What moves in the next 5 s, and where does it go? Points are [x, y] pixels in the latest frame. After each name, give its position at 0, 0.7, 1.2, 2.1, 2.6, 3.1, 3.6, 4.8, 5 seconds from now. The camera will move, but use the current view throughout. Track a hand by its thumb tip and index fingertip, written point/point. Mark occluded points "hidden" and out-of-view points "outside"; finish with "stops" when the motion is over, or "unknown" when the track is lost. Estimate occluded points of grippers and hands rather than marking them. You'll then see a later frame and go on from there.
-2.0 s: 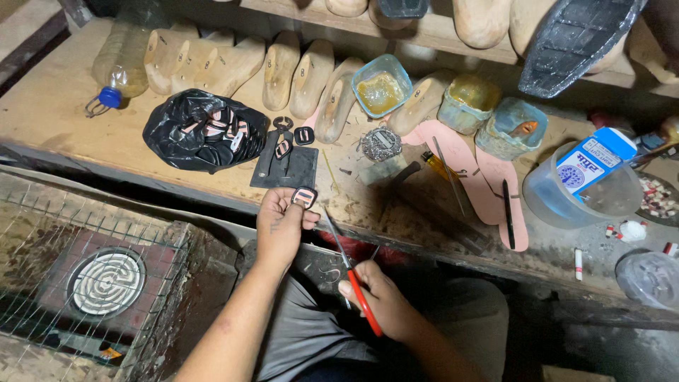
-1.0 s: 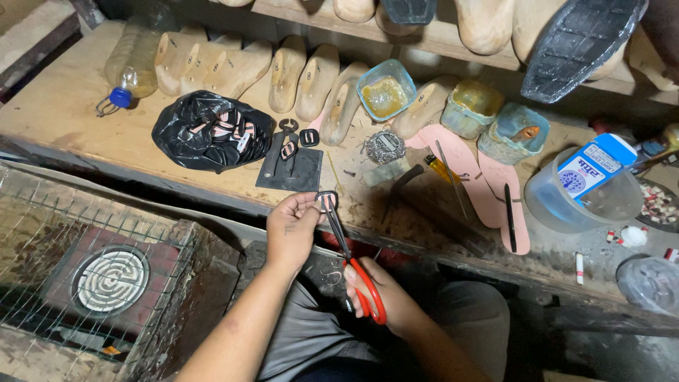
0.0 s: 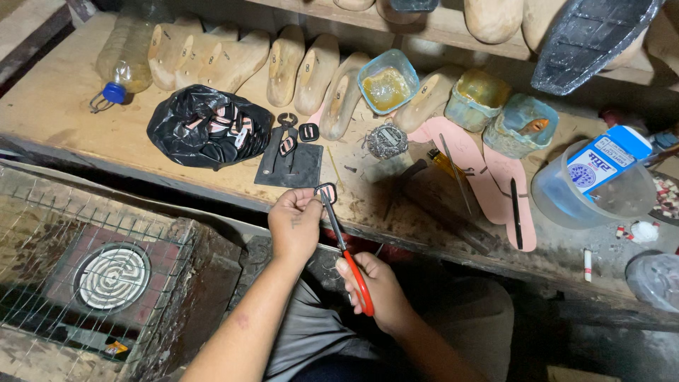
red-handled scissors: [344, 249] [342, 250] [344, 249] [383, 213] [354, 248] [338, 279] [344, 279] [345, 286] [351, 287]
small black buckle: [326, 193] [326, 194] [326, 195] [340, 245] [305, 226] [294, 218] [298, 218] [301, 223] [286, 209]
left hand: [319, 196]/[319, 193] [320, 196]/[319, 194] [317, 194]/[318, 192] [329, 245]/[329, 239] [293, 224]/[293, 212] [276, 217]/[276, 208] [281, 218]/[281, 209] [284, 222]/[288, 211] [278, 217]/[279, 196]
right hand: [341, 262]/[346, 275] [337, 264]/[340, 272] [338, 264]/[345, 276] [355, 249]/[371, 220] [343, 279]/[351, 260] [353, 303]/[336, 300] [357, 299]/[341, 297] [344, 311]/[351, 311] [348, 312]/[343, 296]

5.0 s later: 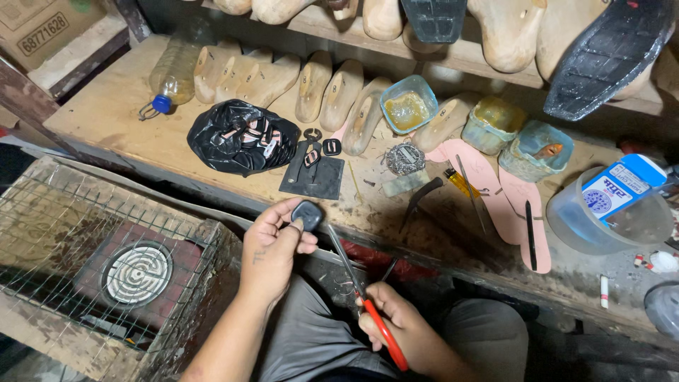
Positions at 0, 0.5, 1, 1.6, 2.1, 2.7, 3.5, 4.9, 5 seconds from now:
small black buckle: [307, 215] [324, 226] [323, 231] [327, 229] [327, 231] [327, 234] [330, 226] stops
left hand: [298, 222]/[300, 203] [308, 221]/[314, 223] [310, 219]/[316, 227] [312, 219]/[322, 230] [313, 222]/[323, 229] [313, 225]/[321, 236] [313, 221]/[321, 221] [314, 223]/[317, 227] [314, 224]/[318, 228]
right hand: [359, 320]/[355, 304] [366, 316]/[359, 304] [374, 308]/[371, 305] [372, 310]/[383, 306] [368, 313]/[378, 309] [369, 316]/[380, 313] [374, 314]/[364, 303] [363, 307]/[363, 307] [363, 306]/[363, 307]

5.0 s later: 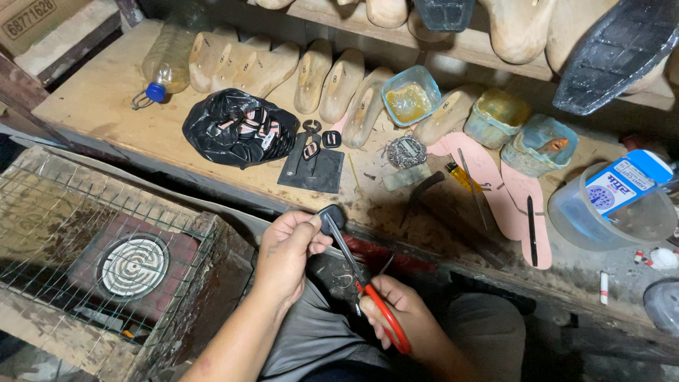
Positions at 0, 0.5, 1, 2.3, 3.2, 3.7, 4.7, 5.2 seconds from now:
left hand: [314, 218]/[318, 223] [315, 218]/[320, 223] [315, 219]/[320, 224] [317, 215]/[325, 218] [319, 220]/[327, 224] [325, 226]/[330, 216] [314, 216]/[324, 219] [313, 218]/[322, 225]
right hand: [363, 301]/[362, 302] [364, 305]/[361, 305] [363, 304]/[362, 305] [369, 305]/[361, 307] [365, 311]/[365, 314] [372, 310]/[360, 306] [362, 308]/[379, 293] [362, 312]/[374, 291]

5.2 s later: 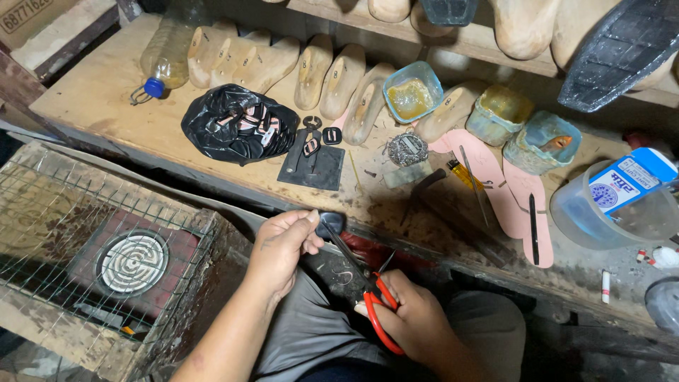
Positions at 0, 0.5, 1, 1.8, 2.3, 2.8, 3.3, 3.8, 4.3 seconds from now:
red-handled scissors: [369, 281] [372, 283] [370, 286] [475, 180] [482, 184] stops
small black buckle: [330, 225] [331, 225] [310, 212] [323, 213] [347, 235] [351, 246] [356, 251] [355, 247] [363, 243]
left hand: [313, 215]/[322, 222] [315, 217]/[324, 225] [295, 203]/[307, 209] [317, 223]/[318, 199] [344, 244]/[347, 223] [345, 254]/[347, 230] [351, 257]/[358, 235] [354, 255]/[357, 236] [361, 266]/[359, 230]
right hand: [362, 310]/[374, 289] [365, 310]/[379, 296] [364, 313]/[381, 286] [477, 194]/[490, 193] [359, 237]/[355, 220] [360, 255]/[358, 239] [364, 264]/[361, 249] [363, 261]/[362, 250] [378, 252]/[372, 251]

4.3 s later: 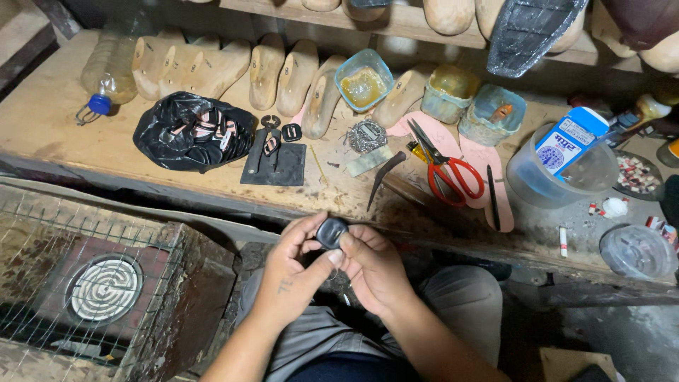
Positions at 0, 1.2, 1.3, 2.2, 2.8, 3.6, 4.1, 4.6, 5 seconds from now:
small black buckle: [332, 232] [337, 237] [337, 237] [328, 238] [315, 202] stops
cobbler's hammer: [401, 187] [401, 187] [401, 187] [401, 187] [400, 190] [375, 187] [341, 197] [340, 197] [348, 198]
left hand: [332, 254]/[326, 219] [325, 246]/[333, 242] [326, 242]/[336, 237] [327, 246]/[330, 226] [317, 213]/[318, 204] [314, 218]/[323, 206] [316, 213]/[305, 192] stops
right hand: [348, 238]/[342, 239] [342, 241]/[347, 232] [344, 242]/[349, 234] [343, 252]/[341, 244] [402, 209]/[412, 190] [379, 197]/[382, 181] [346, 213]/[337, 185] [344, 215]/[331, 188] [357, 213]/[349, 190]

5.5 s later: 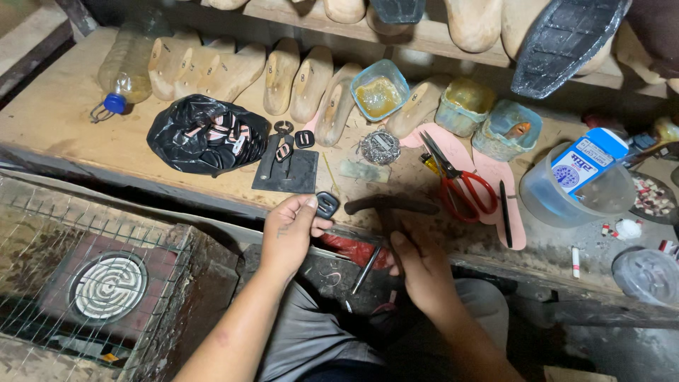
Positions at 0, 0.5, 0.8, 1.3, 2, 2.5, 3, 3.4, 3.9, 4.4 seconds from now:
small black buckle: [326, 205] [324, 209] [324, 209] [324, 210] [325, 210] [324, 211] [313, 197] [312, 213] [329, 223] [339, 234]
cobbler's hammer: [389, 220] [375, 221] [355, 219] [348, 211] [347, 215] [343, 216] [398, 209] [394, 225] [374, 278] [383, 272]
left hand: [313, 201]/[323, 203] [323, 223]/[319, 197] [324, 222]/[318, 194] [321, 219]/[312, 186] [322, 220]/[312, 184] [321, 223]/[307, 178] [304, 202]/[306, 190] [309, 216]/[313, 199] [323, 225]/[327, 210] [326, 241]/[337, 227]
right hand: [398, 237]/[389, 229] [380, 245]/[382, 221] [362, 236]/[360, 213] [356, 227]/[347, 200] [351, 236]/[355, 212] [347, 229]/[346, 202] [395, 226]/[411, 203] [381, 242]/[395, 221] [357, 268]/[355, 252] [354, 275]/[357, 255]

